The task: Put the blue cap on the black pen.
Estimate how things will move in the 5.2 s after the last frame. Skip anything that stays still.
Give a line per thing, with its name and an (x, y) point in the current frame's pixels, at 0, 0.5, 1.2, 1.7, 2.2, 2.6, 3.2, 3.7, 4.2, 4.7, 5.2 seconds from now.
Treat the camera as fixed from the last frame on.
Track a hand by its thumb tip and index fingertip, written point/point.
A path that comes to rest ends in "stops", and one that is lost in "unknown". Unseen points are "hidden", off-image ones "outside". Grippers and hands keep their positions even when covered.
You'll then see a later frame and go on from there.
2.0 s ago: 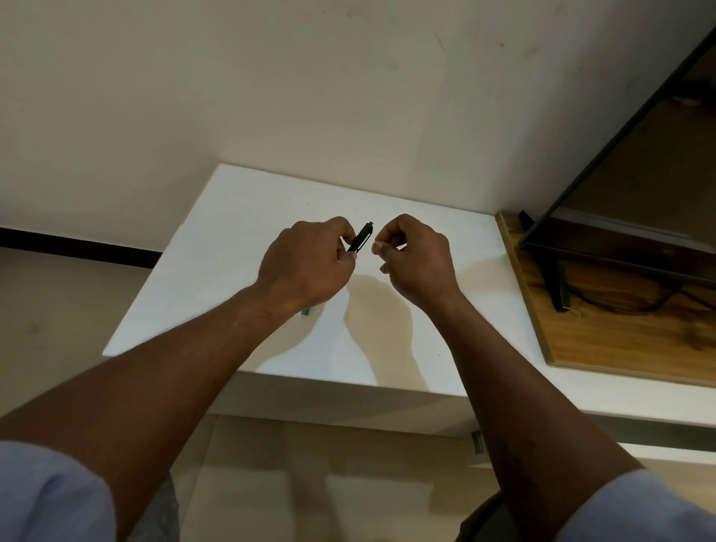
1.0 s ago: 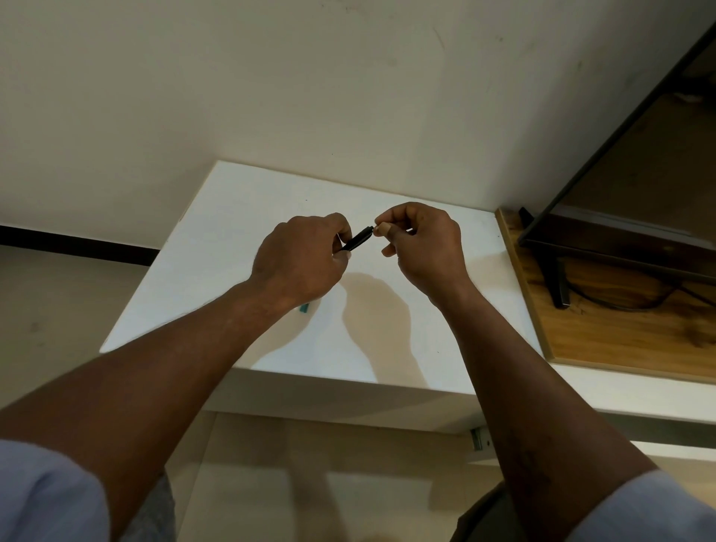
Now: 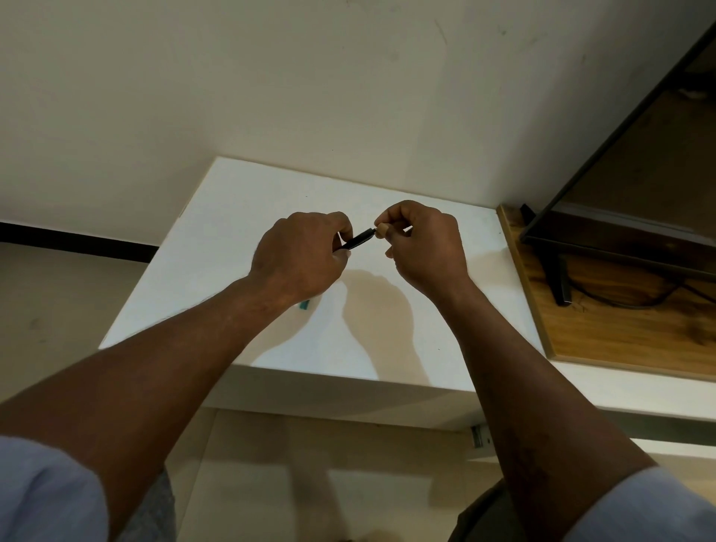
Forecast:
right hand: (391, 229)/(379, 229) (388, 227)/(379, 230) (386, 229)/(378, 233) (384, 229)/(378, 235) (384, 229)/(379, 238) (382, 229)/(381, 241) (384, 223)/(393, 253) (396, 224)/(390, 231) (391, 227)/(389, 235) (393, 230)/(388, 242) (390, 222)/(393, 253)

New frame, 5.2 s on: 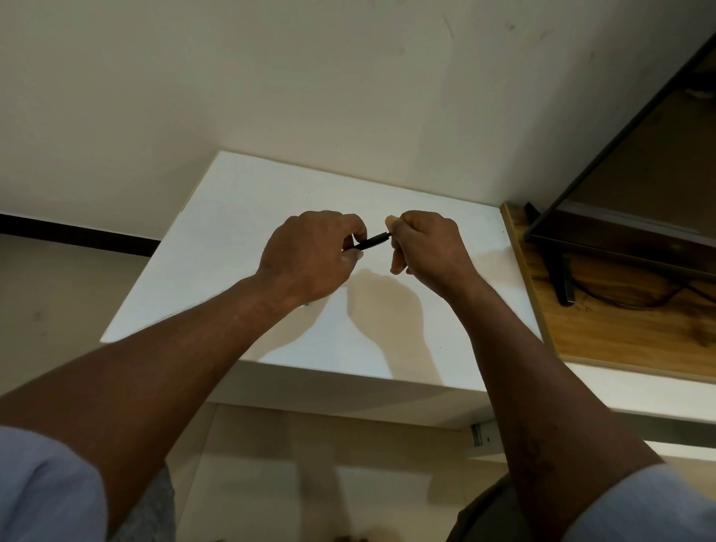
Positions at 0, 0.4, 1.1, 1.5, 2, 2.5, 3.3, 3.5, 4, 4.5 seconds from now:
small black pen push-button cap: hidden hidden hidden hidden (425, 267) (418, 267) (385, 225) (382, 226) (381, 230) hidden
right hand: (394, 219)/(396, 250) (396, 225)/(396, 232) (391, 219)/(400, 251) (412, 223)/(416, 249) (426, 269)/(429, 261) (419, 266)/(418, 268) (399, 223)/(390, 220) (394, 225)/(387, 222) (390, 227)/(386, 228) (387, 231)/(385, 236)

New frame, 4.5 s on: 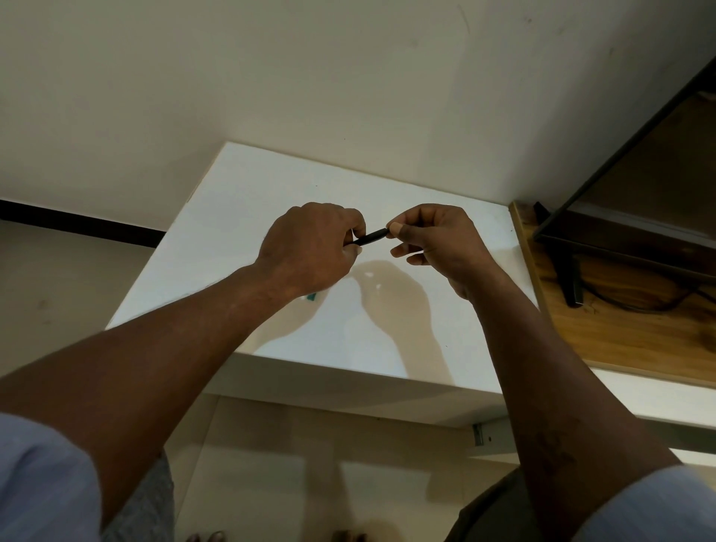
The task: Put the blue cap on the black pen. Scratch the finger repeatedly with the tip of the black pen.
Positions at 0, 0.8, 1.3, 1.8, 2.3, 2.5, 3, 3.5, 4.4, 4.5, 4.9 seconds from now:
black pen: (358, 241) (363, 246) (367, 246) (364, 240) (364, 243) (368, 242) (369, 231) (395, 246) (441, 262) (441, 260) (448, 264)
small black pen push-button cap: hidden hidden (396, 235) (396, 233) (397, 231) (397, 231) (392, 201) (430, 198) (483, 205) (484, 205) (504, 213)
left hand: (354, 239)/(359, 230) (359, 243)/(365, 235) (365, 242)/(369, 233) (360, 236)/(365, 226) (359, 238)/(365, 233) (364, 239)/(368, 232) (372, 230)/(367, 221) (390, 260)/(378, 263) (409, 302)/(401, 302) (407, 300)/(400, 300) (409, 319)/(405, 316)
right hand: (396, 228)/(394, 232) (395, 227)/(400, 242) (394, 218)/(400, 246) (402, 223)/(399, 227) (396, 224)/(401, 239) (395, 213)/(398, 241) (382, 207)/(384, 223) (424, 205)/(407, 214) (503, 185)/(450, 247) (505, 184)/(452, 253) (508, 197)/(471, 259)

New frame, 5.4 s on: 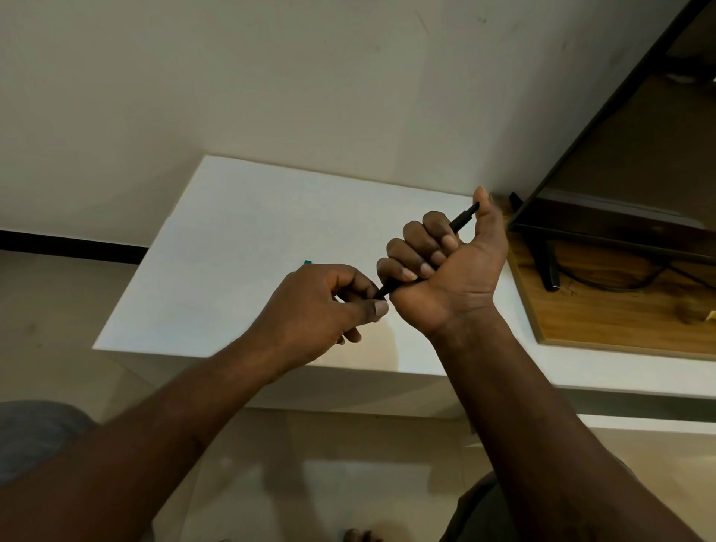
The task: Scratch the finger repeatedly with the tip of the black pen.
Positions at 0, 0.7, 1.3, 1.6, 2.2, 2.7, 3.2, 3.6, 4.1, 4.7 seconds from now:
right hand: (474, 191)/(449, 250) (480, 197)/(456, 250) (476, 201)/(456, 249) (475, 201)/(455, 249) (466, 203)/(449, 249) (464, 202)/(449, 250) (465, 199)/(448, 249) (462, 201)/(448, 249) (465, 199)/(448, 249) (479, 191)/(447, 249)

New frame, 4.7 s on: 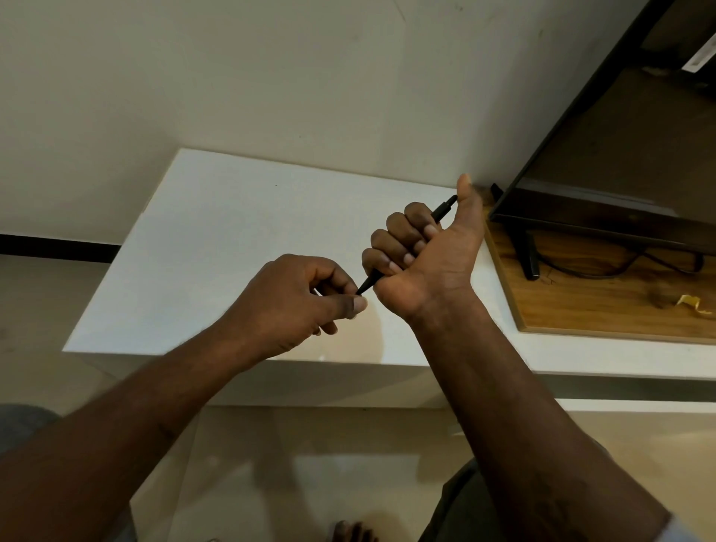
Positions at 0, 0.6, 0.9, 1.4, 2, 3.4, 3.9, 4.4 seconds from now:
right hand: (457, 179)/(426, 239) (438, 184)/(423, 239) (438, 183)/(423, 238) (438, 185)/(423, 238) stops

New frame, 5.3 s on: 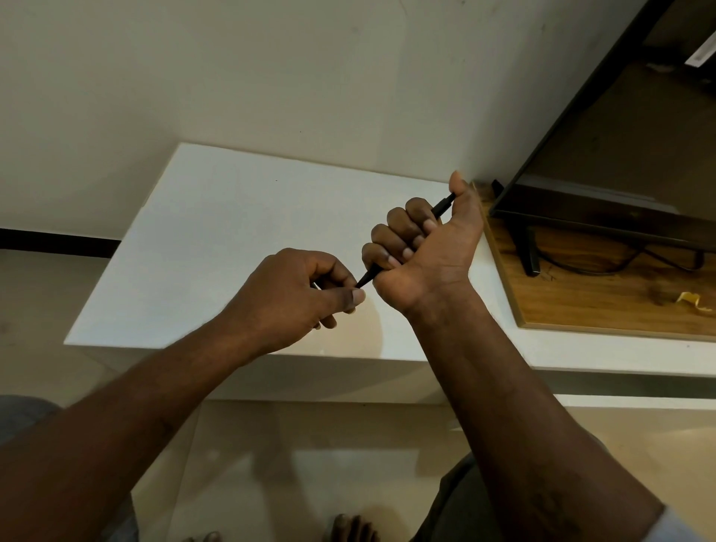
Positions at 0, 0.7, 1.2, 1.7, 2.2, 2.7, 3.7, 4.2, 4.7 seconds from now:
black pen: (404, 241) (406, 242) (406, 240) (394, 229) (387, 231) stops
small black pen push-button cap: (452, 197) (454, 200) (455, 197) (423, 173) (410, 178) (412, 174) (411, 179) (404, 181) (406, 181)
right hand: (446, 179)/(426, 232) (446, 182)/(428, 233) (448, 179)/(429, 232) (427, 153)/(407, 228) (403, 170)/(398, 227) (406, 164)/(400, 225) (400, 160)/(399, 227) (393, 164)/(395, 228) (395, 166)/(399, 227)

